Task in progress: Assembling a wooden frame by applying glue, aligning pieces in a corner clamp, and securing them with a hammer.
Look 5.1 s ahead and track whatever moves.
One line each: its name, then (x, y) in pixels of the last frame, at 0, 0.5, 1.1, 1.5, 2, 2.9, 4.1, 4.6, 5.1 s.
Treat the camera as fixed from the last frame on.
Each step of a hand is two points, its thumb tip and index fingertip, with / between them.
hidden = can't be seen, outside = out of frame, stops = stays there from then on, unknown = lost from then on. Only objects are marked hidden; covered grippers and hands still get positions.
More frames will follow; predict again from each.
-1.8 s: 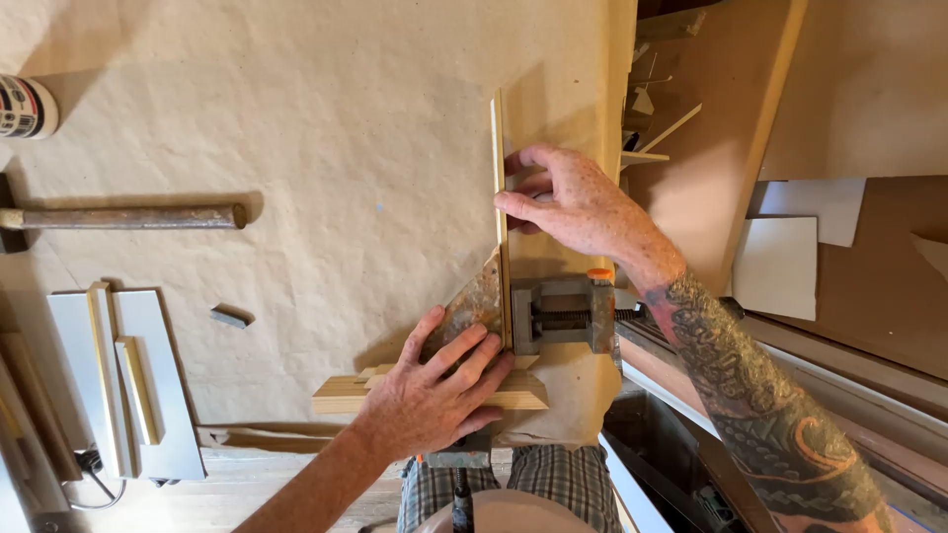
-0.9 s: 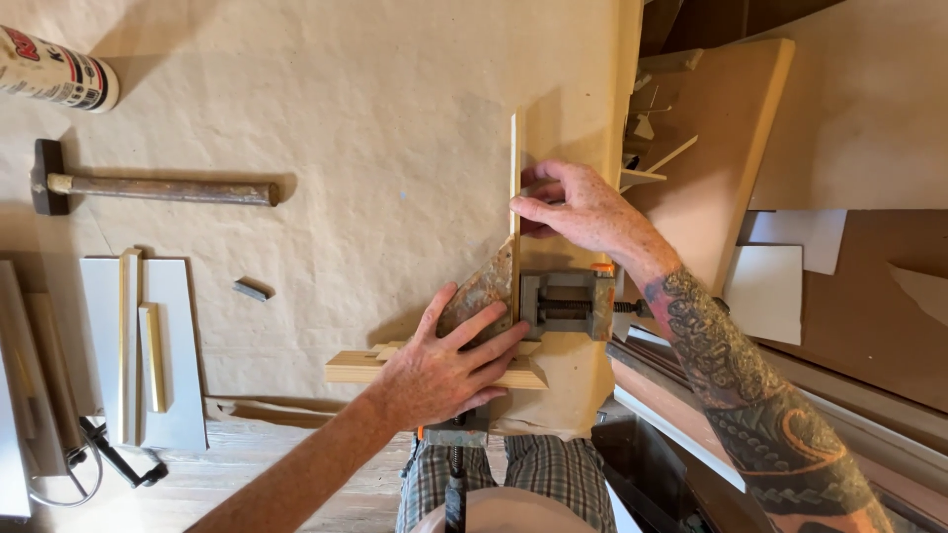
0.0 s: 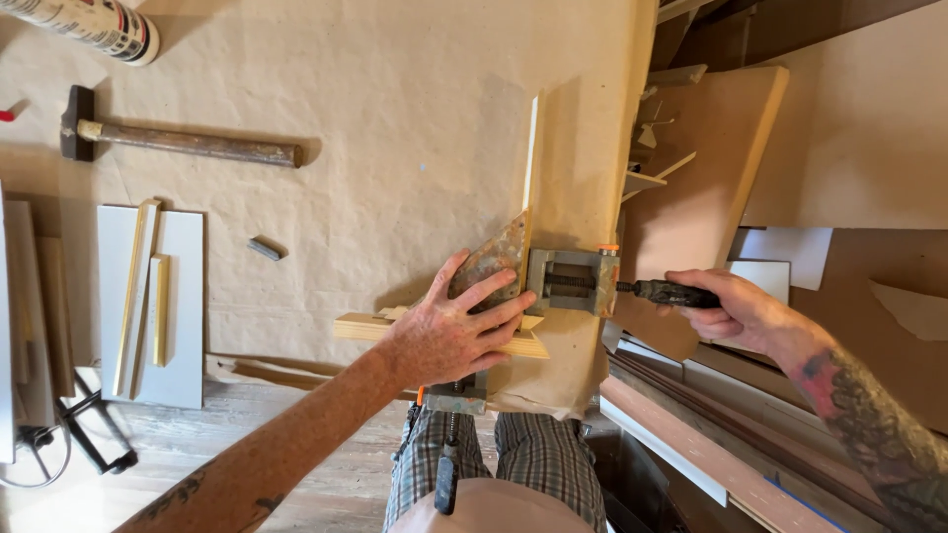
right hand: (671, 275)/(657, 316) (696, 275)/(716, 313) (690, 269)/(669, 310) (674, 313)/(679, 280) (675, 274)/(708, 324) (667, 314)/(673, 288) (627, 304)/(668, 308) (644, 292)/(658, 295) (635, 293)/(652, 301)

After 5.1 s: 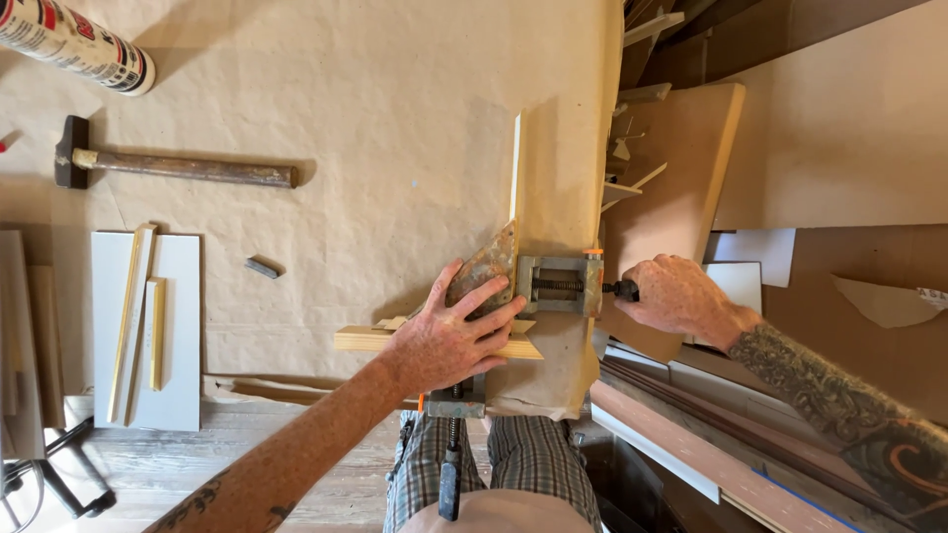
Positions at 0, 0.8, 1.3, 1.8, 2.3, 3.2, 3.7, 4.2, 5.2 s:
mitered pale wooden block: (437, 343) (437, 343) (437, 343) (437, 343) (437, 343) (440, 363) (412, 363) (411, 362) (495, 361)
left hand: (511, 352)/(505, 326) (509, 352)/(502, 326) (493, 367)/(504, 323) (490, 362)/(504, 324) (488, 366)/(504, 328) (364, 343)/(394, 330) (360, 345)/(381, 328) (352, 342)/(390, 325) (462, 411)/(497, 358)
right hand: (621, 293)/(637, 300) (616, 299)/(647, 306) (493, 483)/(467, 470) (433, 455)/(438, 479) (429, 469)/(487, 447) (475, 390)/(520, 372) (482, 393)/(489, 374) (483, 392)/(491, 372) (485, 386)/(495, 369)

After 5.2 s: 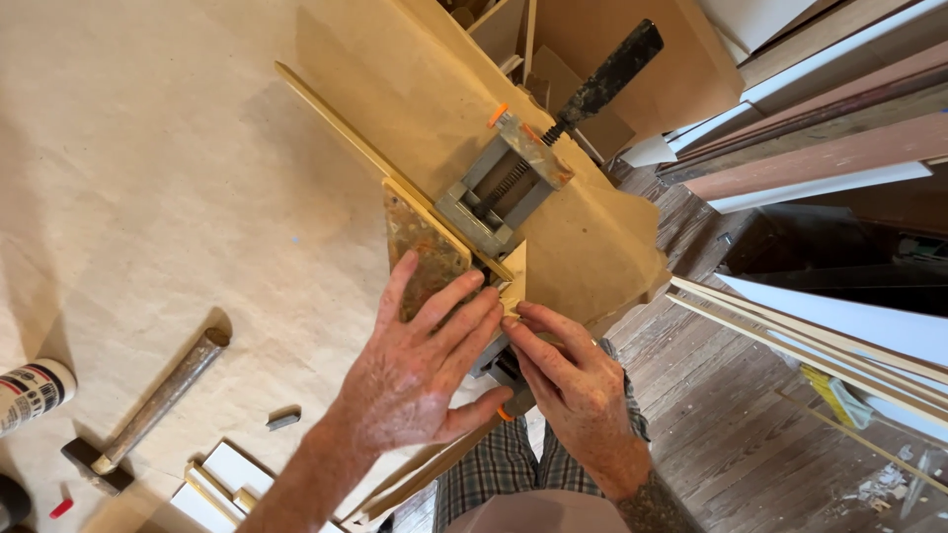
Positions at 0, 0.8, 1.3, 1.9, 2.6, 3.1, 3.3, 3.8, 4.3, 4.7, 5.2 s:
mitered pale wooden block: (501, 314) (437, 373) stops
left hand: (516, 390)/(499, 310) (485, 365)/(497, 296) (496, 370)/(494, 297) (496, 361)/(496, 297) (499, 362)/(499, 301) (500, 363)/(500, 304) (499, 366)/(500, 302) (503, 363)/(500, 304) (504, 362)/(504, 301) (502, 362)/(500, 302) (511, 364)/(505, 297)
right hand: (520, 343)/(508, 321) (517, 344)/(523, 305) (507, 328)/(510, 305) (508, 324)/(517, 280) (542, 307)/(528, 290) (519, 288)/(515, 275) (522, 287)/(517, 276) (549, 287)/(542, 267) (536, 312)/(531, 267) (538, 321)/(557, 326) (535, 312)/(559, 313)

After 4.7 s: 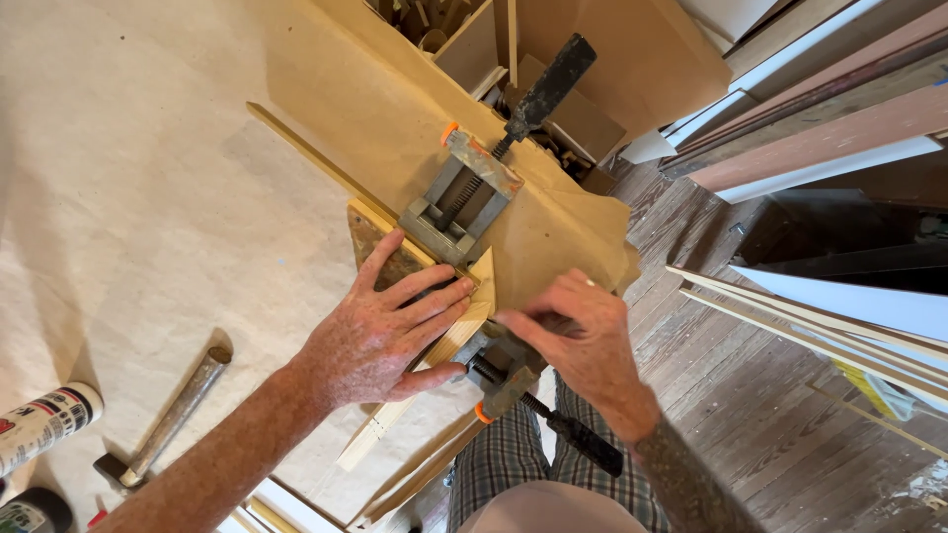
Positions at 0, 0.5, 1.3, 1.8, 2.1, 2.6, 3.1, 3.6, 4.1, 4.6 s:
mitered pale wooden block: (415, 383) (415, 383) (415, 383) (409, 386) (413, 383) (411, 404) (410, 432) (416, 396) (418, 385) (417, 383)
left hand: (469, 364)/(463, 307) (476, 366)/(467, 302) (473, 360)/(458, 298) (473, 373)/(463, 304) (466, 370)/(450, 317) (431, 330)/(458, 307) (436, 331)/(462, 301) (436, 326)/(464, 300) (433, 330)/(461, 302) (423, 352)/(448, 312)
right hand: (505, 323)/(525, 327) (498, 315)/(519, 315) (604, 411)/(600, 420) (477, 323)/(449, 320) (478, 328)/(456, 315) (464, 403)/(441, 391) (438, 486)/(432, 403) (462, 367)/(465, 325) (472, 351)/(485, 332) (466, 347)/(482, 306)

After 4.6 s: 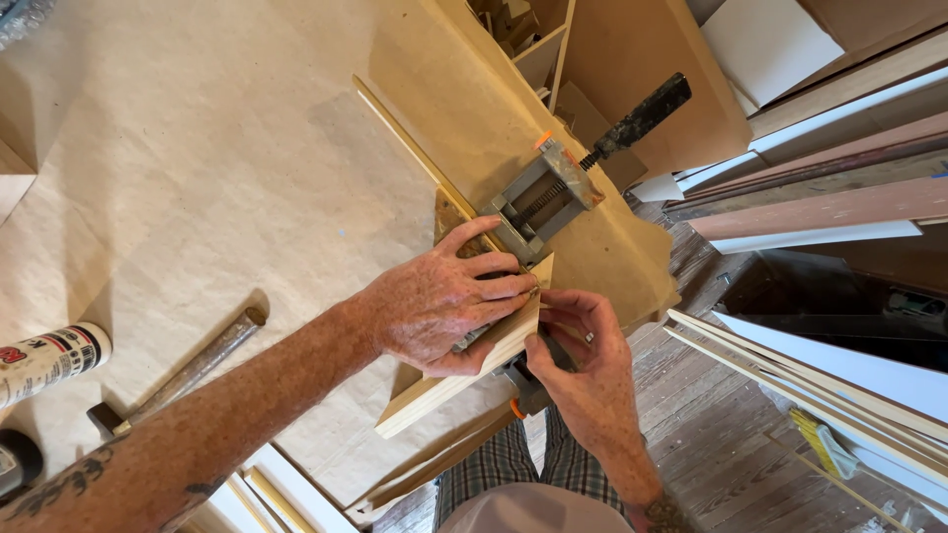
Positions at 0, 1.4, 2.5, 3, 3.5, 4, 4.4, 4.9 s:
left hand: (491, 338)/(517, 304) (493, 364)/(525, 297) (501, 358)/(529, 296) (508, 349)/(531, 296) (503, 353)/(525, 301) (509, 352)/(529, 301) (510, 352)/(527, 304) (504, 357)/(521, 298)
right hand: (529, 340)/(548, 304) (520, 346)/(535, 320) (523, 322)/(539, 316) (534, 319)/(540, 310) (536, 319)/(540, 312) (529, 325)/(540, 313) (530, 325)/(541, 314) (586, 473)/(610, 446)

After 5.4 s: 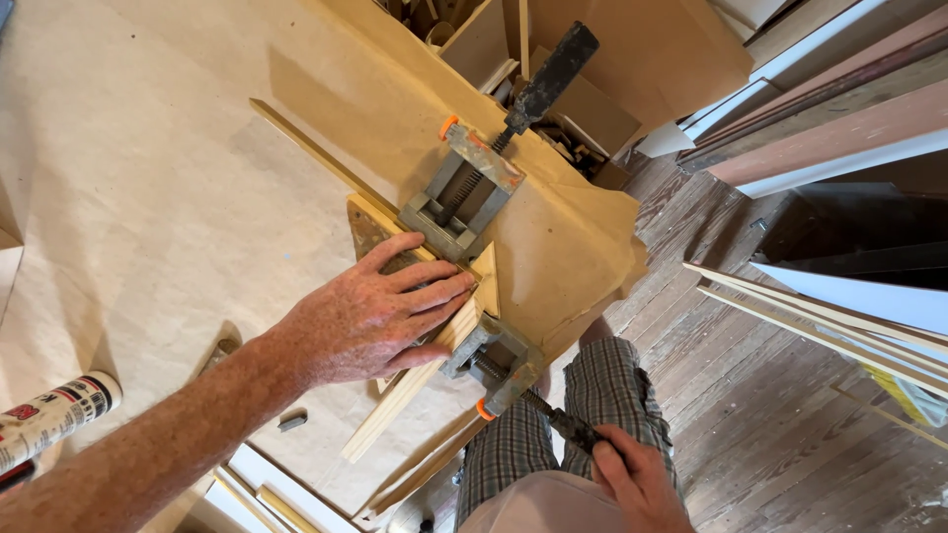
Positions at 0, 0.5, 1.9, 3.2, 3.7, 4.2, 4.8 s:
left hand: (454, 355)/(462, 297) (456, 353)/(464, 295) (457, 346)/(450, 284) (452, 343)/(446, 272) (455, 344)/(453, 272) (447, 400)/(421, 345) (520, 354)/(479, 335)
right hand: (599, 445)/(587, 452) (559, 452)/(574, 419) (526, 310)/(485, 248) (482, 352)/(505, 247) (642, 324)/(653, 257) (630, 312)/(570, 311) (606, 227)/(648, 256)

